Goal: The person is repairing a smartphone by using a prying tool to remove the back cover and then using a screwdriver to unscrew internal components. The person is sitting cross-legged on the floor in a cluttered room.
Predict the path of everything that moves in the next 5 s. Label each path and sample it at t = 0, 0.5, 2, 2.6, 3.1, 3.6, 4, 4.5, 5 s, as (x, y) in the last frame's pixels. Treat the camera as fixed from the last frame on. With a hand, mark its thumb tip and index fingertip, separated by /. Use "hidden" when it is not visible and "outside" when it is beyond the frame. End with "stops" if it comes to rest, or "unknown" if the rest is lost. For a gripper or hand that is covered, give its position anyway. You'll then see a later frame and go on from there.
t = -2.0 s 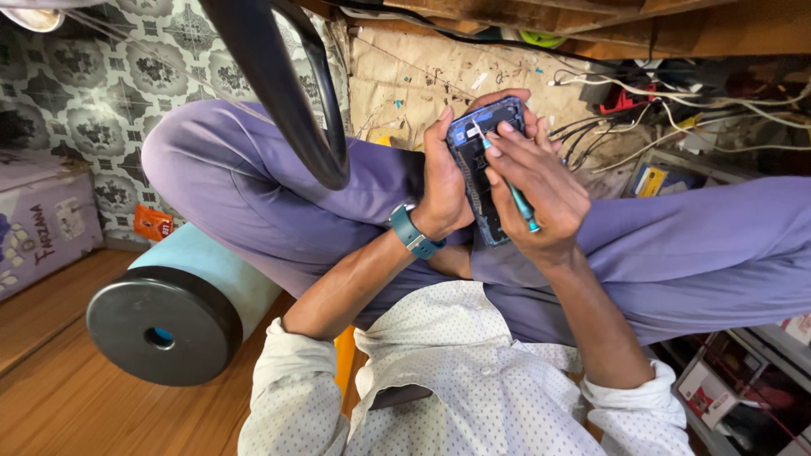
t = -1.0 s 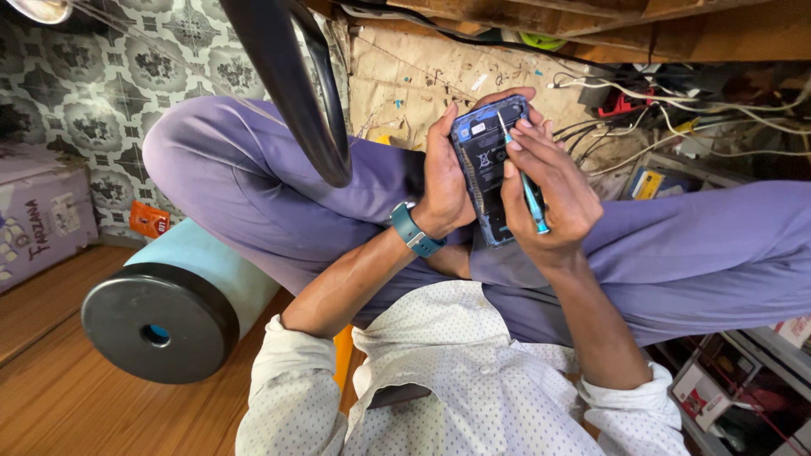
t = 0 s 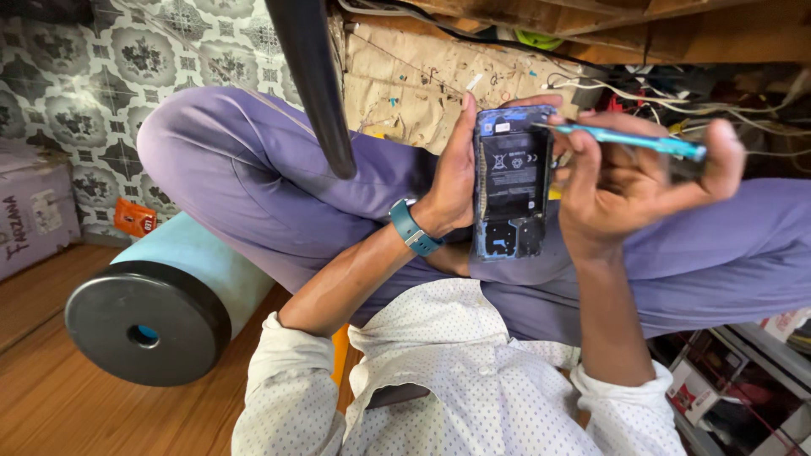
teal precision screwdriver: (623, 139) (607, 138) (572, 128) (551, 108) (554, 110) (573, 108) (641, 104) (608, 117) (602, 127)
small black motherboard cover plate: (527, 236) (527, 239) (516, 253) (520, 249) (519, 246) (518, 243) stops
left hand: (463, 92)/(553, 101) (476, 92)/(559, 114) (472, 97)/(550, 119) (471, 92)/(542, 112) (474, 87)/(543, 100) (482, 87)/(545, 106) (473, 87)/(552, 103) (483, 92)/(552, 109) (490, 90)/(561, 109)
right hand: (588, 130)/(686, 138) (580, 127)/(675, 141) (563, 122)/(616, 113) (565, 106)/(593, 85) (557, 100)/(596, 68) (533, 116)/(634, 89) (588, 110)/(753, 91) (560, 146)/(583, 96) (564, 136)/(577, 122)

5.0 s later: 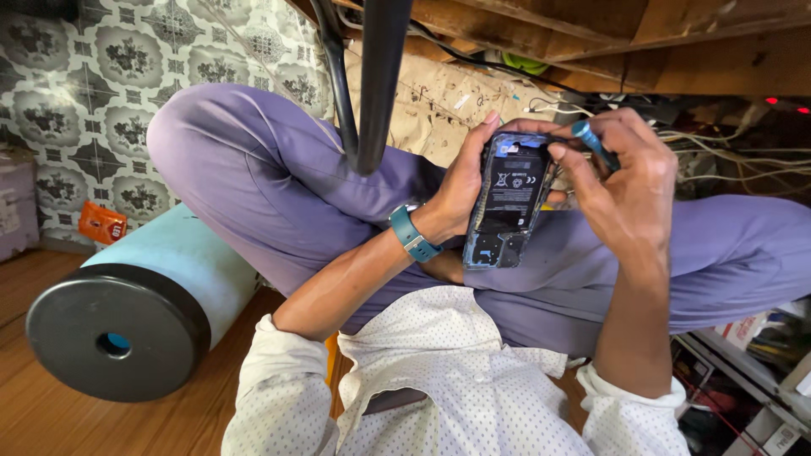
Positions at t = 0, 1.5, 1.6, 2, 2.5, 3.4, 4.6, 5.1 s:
smartphone with exposed battery: (508, 199) (503, 188) (504, 187) (504, 188) (503, 188) (499, 182) (579, 135) (537, 158)
blue phone midframe: (508, 199) (503, 188) (504, 187) (504, 188) (503, 188) (499, 182) (579, 135) (537, 158)
small black motherboard cover plate: (511, 250) (514, 238) (517, 240) (517, 241) (513, 240) (515, 234) (616, 82) (543, 106)
left hand: (493, 108)/(556, 129) (476, 98)/(534, 110) (475, 100)/(531, 108) (475, 105)/(531, 108) (473, 96)/(525, 113) (466, 92)/(537, 96) (516, 133)/(557, 120) (486, 123)/(538, 126)

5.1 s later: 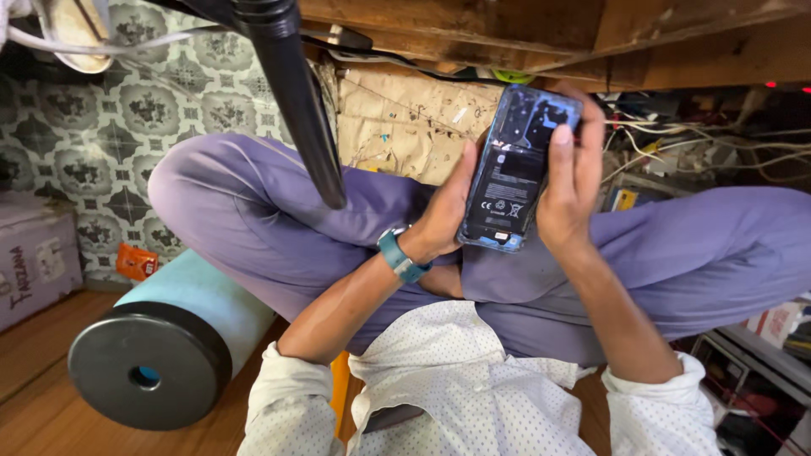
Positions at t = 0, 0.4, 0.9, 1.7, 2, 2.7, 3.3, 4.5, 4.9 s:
smartphone with exposed battery: (517, 170) (509, 173) (508, 180) (536, 231) (530, 190) (521, 175) (516, 168) (515, 181) (529, 180)
blue phone midframe: (517, 170) (509, 173) (508, 180) (536, 231) (530, 190) (521, 175) (516, 168) (515, 181) (529, 180)
left hand: (465, 140)/(519, 137) (484, 151)/(531, 159) (495, 148)/(531, 134) (505, 189)/(571, 215) (496, 155)/(564, 166) (494, 165)/(525, 138) (484, 148)/(525, 123) (483, 279)/(511, 218) (483, 261)/(508, 216)
right hand: (557, 124)/(564, 86) (516, 152)/(544, 95) (535, 143)/(534, 102) (700, 103)/(712, 86) (683, 95)/(698, 85) (515, 167)/(524, 162) (518, 179)/(554, 151) (518, 226)/(515, 132) (536, 222)/(524, 127)

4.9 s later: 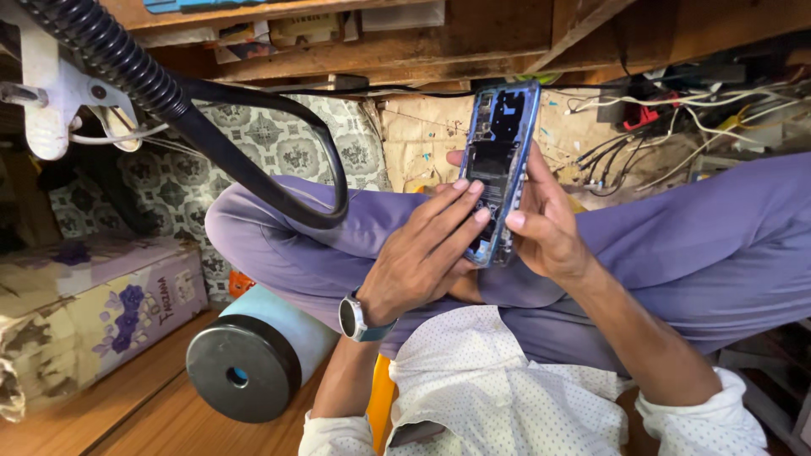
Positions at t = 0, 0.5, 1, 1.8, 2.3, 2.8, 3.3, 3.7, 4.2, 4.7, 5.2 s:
smartphone with exposed battery: (499, 175) (450, 199) (472, 165) (468, 179) (469, 183) (465, 197) (479, 196) (489, 189) (457, 173) (470, 197) (469, 202)
blue phone midframe: (499, 175) (447, 195) (470, 152) (458, 154) (455, 159) (451, 187) (456, 200) (488, 186) (457, 173) (477, 194) (486, 196)
left hand: (471, 259)/(479, 212) (447, 218)/(423, 131) (467, 182)/(460, 92) (456, 175)/(454, 122) (451, 177)/(446, 131) (441, 179)/(435, 136) (471, 215)/(442, 119) (405, 147)/(423, 115) (390, 143)/(464, 112) (464, 176)/(437, 112) (487, 208)/(424, 127)
right hand: (505, 215)/(494, 124) (467, 256)/(463, 154) (478, 229)/(488, 135) (470, 236)/(475, 149) (470, 235)/(474, 151) (480, 242)/(476, 160) (504, 235)/(488, 159) (523, 192)/(494, 154) (539, 156)/(528, 151) (486, 203)/(483, 181) (495, 212)/(484, 175)

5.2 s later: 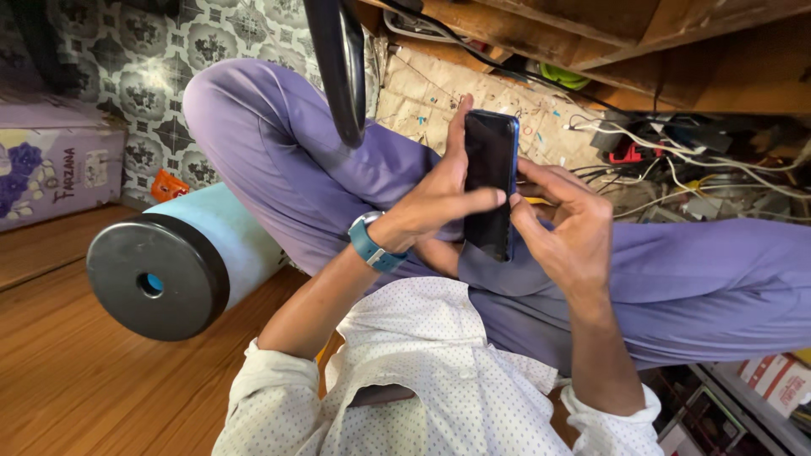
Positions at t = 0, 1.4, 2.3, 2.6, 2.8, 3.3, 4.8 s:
smartphone with exposed battery: (490, 182) (499, 191) (533, 162) (526, 163) (526, 161) (533, 160) (521, 141)
blue phone midframe: (509, 182) (506, 186) (530, 164) (525, 169) (528, 169) (535, 169) (520, 151)
left hand: (507, 194)/(470, 91) (502, 238)/(492, 109) (515, 95)/(587, 119) (513, 92)/(588, 113) (516, 95)/(589, 108) (511, 97)/(574, 115) (524, 132)/(521, 55)
right hand: (514, 200)/(517, 160) (522, 201)/(534, 153) (574, 152)/(612, 116) (566, 150)/(599, 110) (563, 145)/(595, 106) (568, 143)/(625, 100) (531, 161)/(553, 111)

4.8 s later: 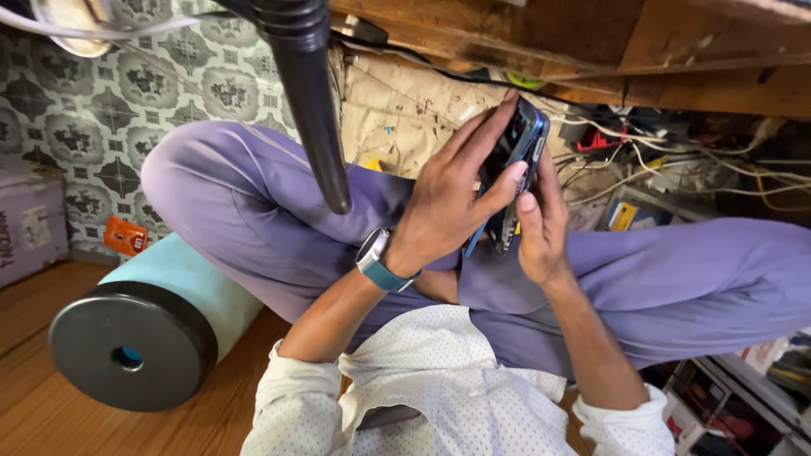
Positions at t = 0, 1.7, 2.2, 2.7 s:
smartphone with exposed battery: (513, 175) (579, 193) (565, 203) (572, 205)
blue phone midframe: (504, 171) hidden outside outside
right hand: (524, 190)/(537, 136) (649, 180)/(564, 147) (616, 194)/(541, 170) (620, 200)/(551, 170)

